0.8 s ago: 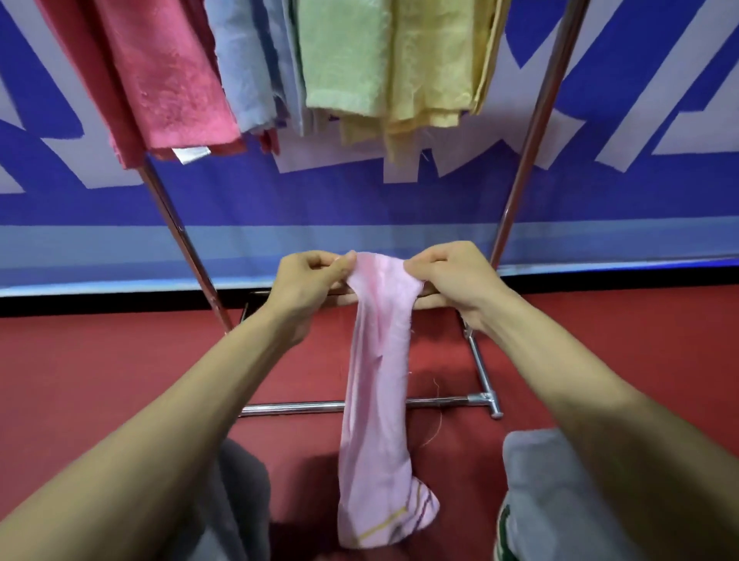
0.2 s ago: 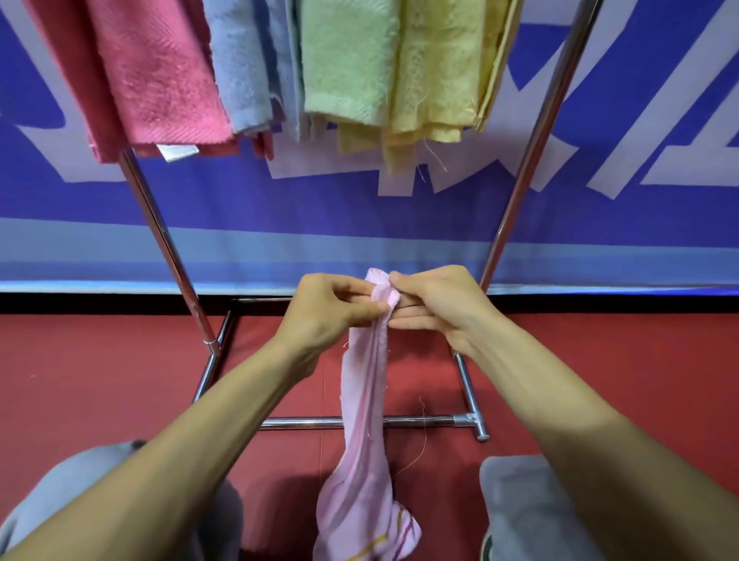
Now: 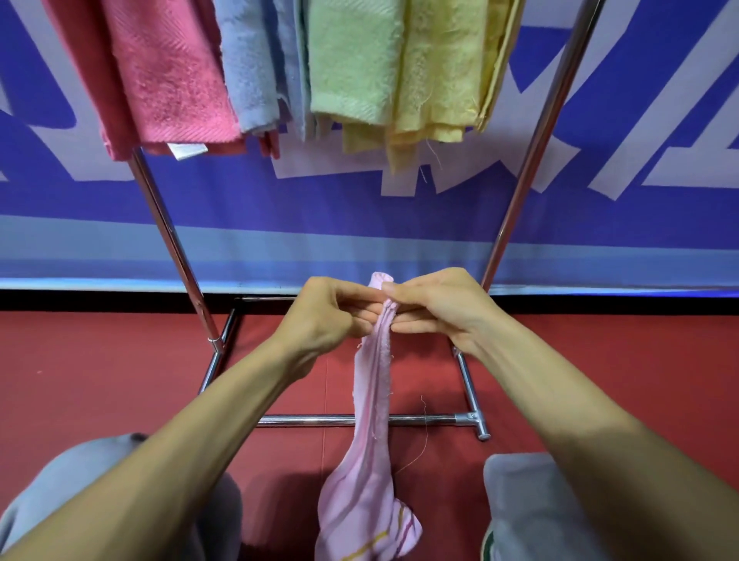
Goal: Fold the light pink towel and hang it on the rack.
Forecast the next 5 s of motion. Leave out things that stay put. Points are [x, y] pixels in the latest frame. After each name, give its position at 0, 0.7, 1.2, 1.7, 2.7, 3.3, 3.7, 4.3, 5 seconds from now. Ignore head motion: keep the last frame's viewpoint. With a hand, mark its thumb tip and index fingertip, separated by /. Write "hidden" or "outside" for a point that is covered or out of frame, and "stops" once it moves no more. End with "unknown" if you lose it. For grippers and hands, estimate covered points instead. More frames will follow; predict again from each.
light pink towel: [371, 414] [375, 391] [361, 368] [350, 350] [359, 358] [332, 329] [365, 346] [376, 361] [383, 337]
left hand: [361, 336]/[388, 304] [369, 281]/[374, 285] [309, 212]/[322, 224] [267, 222]/[279, 223] [359, 240]/[363, 259] [276, 238]/[274, 247] [351, 263]/[362, 277] [371, 264]/[389, 272] [428, 155]/[422, 170]
right hand: [378, 290]/[381, 302] [404, 264]/[394, 252] [359, 294]/[357, 317] [373, 295]/[355, 295] [414, 232]/[371, 261] [351, 299]/[359, 303] [380, 249]/[365, 253] [414, 285]/[411, 276] [436, 158]/[444, 165]

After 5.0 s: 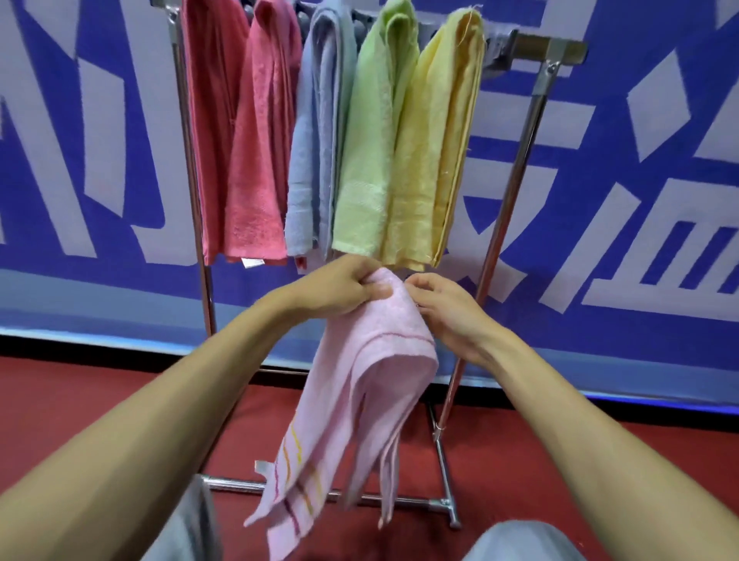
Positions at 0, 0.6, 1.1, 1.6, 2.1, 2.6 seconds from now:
light pink towel: [358, 387] [368, 264] outside [555, 11] [499, 75] [518, 83]
left hand: [390, 289]/[386, 295] [375, 243]/[359, 266] outside outside [491, 46]/[479, 69] [485, 45]/[474, 71]
right hand: [395, 289]/[398, 294] [378, 241]/[388, 239] outside [564, 4]/[563, 22] [516, 76]/[542, 54] [509, 87]/[535, 72]

